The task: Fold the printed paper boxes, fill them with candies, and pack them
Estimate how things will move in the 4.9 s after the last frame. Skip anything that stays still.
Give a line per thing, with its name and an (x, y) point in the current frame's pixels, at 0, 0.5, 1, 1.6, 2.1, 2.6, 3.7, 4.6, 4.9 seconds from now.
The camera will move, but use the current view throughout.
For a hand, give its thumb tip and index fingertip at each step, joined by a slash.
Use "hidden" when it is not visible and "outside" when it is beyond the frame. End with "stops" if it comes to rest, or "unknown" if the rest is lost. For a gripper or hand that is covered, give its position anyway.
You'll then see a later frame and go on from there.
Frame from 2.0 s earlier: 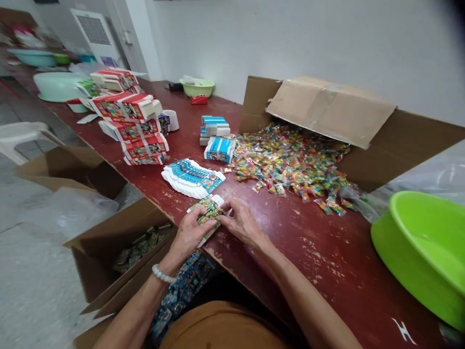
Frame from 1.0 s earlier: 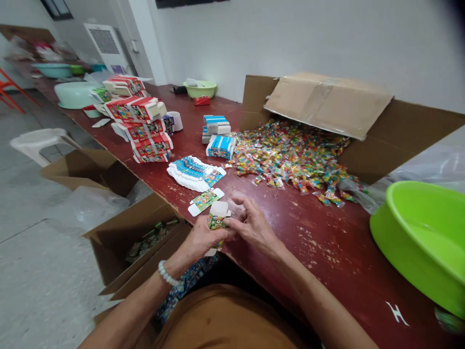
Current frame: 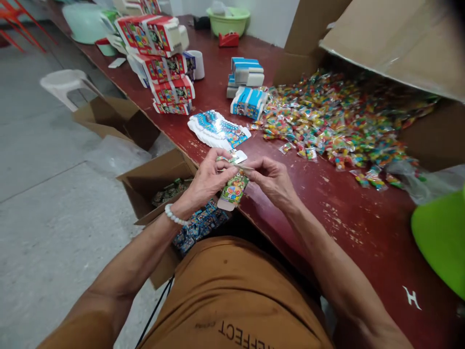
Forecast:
green printed paper box: (233, 188) (232, 183) (234, 186) (249, 176) (249, 177) (257, 201) (255, 196) (243, 194) (192, 169)
left hand: (241, 166)/(235, 157) (231, 158)/(246, 181) (240, 162)/(250, 175) (258, 172)/(247, 164) (252, 174)/(240, 170) (269, 200)/(270, 188) (265, 176)/(264, 172) (253, 173)/(259, 168) (196, 154)/(197, 155)
right hand: (244, 168)/(246, 168) (239, 166)/(243, 170) (244, 167)/(243, 170) (311, 149)/(313, 150) (282, 174)/(278, 175) (271, 181)/(270, 175) (263, 180)/(257, 176) (249, 187)/(249, 184) (244, 166)/(243, 161)

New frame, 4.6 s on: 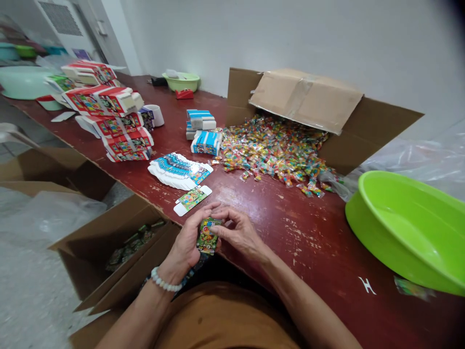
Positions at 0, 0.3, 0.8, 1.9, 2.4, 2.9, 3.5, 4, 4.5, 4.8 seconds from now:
green printed paper box: (208, 236) (154, 221) hidden hidden hidden hidden hidden hidden hidden hidden
green printed paper box: (193, 199) (193, 199) (193, 200) (208, 180) (203, 217) (197, 210) (209, 214) (217, 226) (209, 225) (210, 225)
left hand: (215, 212)/(222, 205) (157, 205)/(160, 203) (193, 199)/(184, 202) (210, 183)/(209, 184) (216, 233)/(216, 226) unknown
right hand: (211, 229)/(212, 223) (208, 205)/(208, 200) (203, 198)/(204, 194) (214, 184)/(221, 182) (214, 221)/(204, 189) (206, 210)/(208, 190) (212, 203)/(214, 191) (217, 203)/(221, 205) (216, 205)/(219, 210) (215, 204)/(215, 207)

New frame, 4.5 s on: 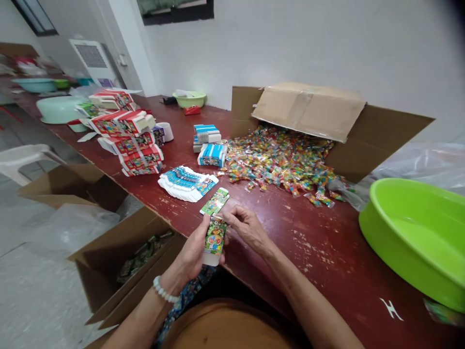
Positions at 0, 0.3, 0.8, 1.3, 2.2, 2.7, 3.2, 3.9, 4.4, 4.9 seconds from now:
green printed paper box: (214, 238) (215, 237) (217, 242) (217, 240) (222, 246) (220, 243) (208, 244) (212, 248) (205, 242) (211, 249)
left hand: (212, 213)/(226, 230) (214, 213)/(226, 234) (217, 216)/(228, 236) (218, 217)/(229, 229) (226, 222)/(238, 222) (223, 225)/(229, 219) (207, 248)/(208, 242) (214, 259)/(220, 238) (211, 245)/(217, 224) (215, 226)/(222, 229)
right hand: (221, 217)/(224, 222) (220, 216)/(220, 219) (221, 219)/(225, 223) (221, 219)/(225, 224) (227, 222)/(234, 227) (222, 227)/(224, 226) (247, 193)/(245, 192) (217, 224)/(215, 223) (215, 222)/(213, 230) (216, 230)/(216, 231)

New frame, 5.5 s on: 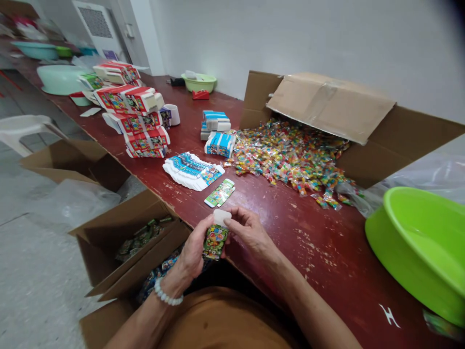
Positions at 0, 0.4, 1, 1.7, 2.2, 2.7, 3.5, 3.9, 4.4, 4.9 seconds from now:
green printed paper box: (215, 239) (214, 243) (211, 235) (209, 236) (208, 238) (125, 216) hidden hidden hidden hidden
green printed paper box: (219, 193) (219, 193) (219, 193) (219, 193) (219, 193) (218, 194) (214, 227) (212, 232) (213, 241) (217, 215)
left hand: (218, 216)/(227, 224) (218, 214)/(228, 218) (210, 207)/(225, 220) (211, 210)/(222, 213) (214, 214)/(219, 213) (130, 202)/(126, 207) (215, 214)/(222, 221) (231, 241)/(232, 240) (229, 261)/(232, 247) (224, 217)/(211, 198)
right hand: (222, 219)/(221, 219) (224, 226)/(221, 230) (215, 216)/(214, 219) (212, 222)/(211, 220) (210, 224)/(211, 223) (224, 190)/(231, 183) (218, 223)/(219, 206) (226, 223)/(227, 224) (222, 246)/(224, 232) (222, 203)/(223, 198)

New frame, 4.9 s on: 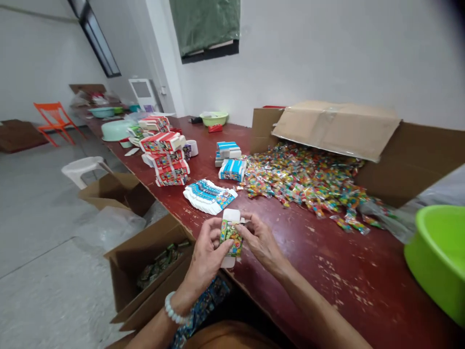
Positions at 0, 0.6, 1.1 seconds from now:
green printed paper box: (231, 238) (236, 254) (227, 256)
left hand: (236, 239)/(225, 221) (237, 237)/(231, 235) (227, 227)/(240, 248)
right hand: (235, 226)/(236, 221) (237, 231)/(241, 229) (231, 234)/(234, 238)

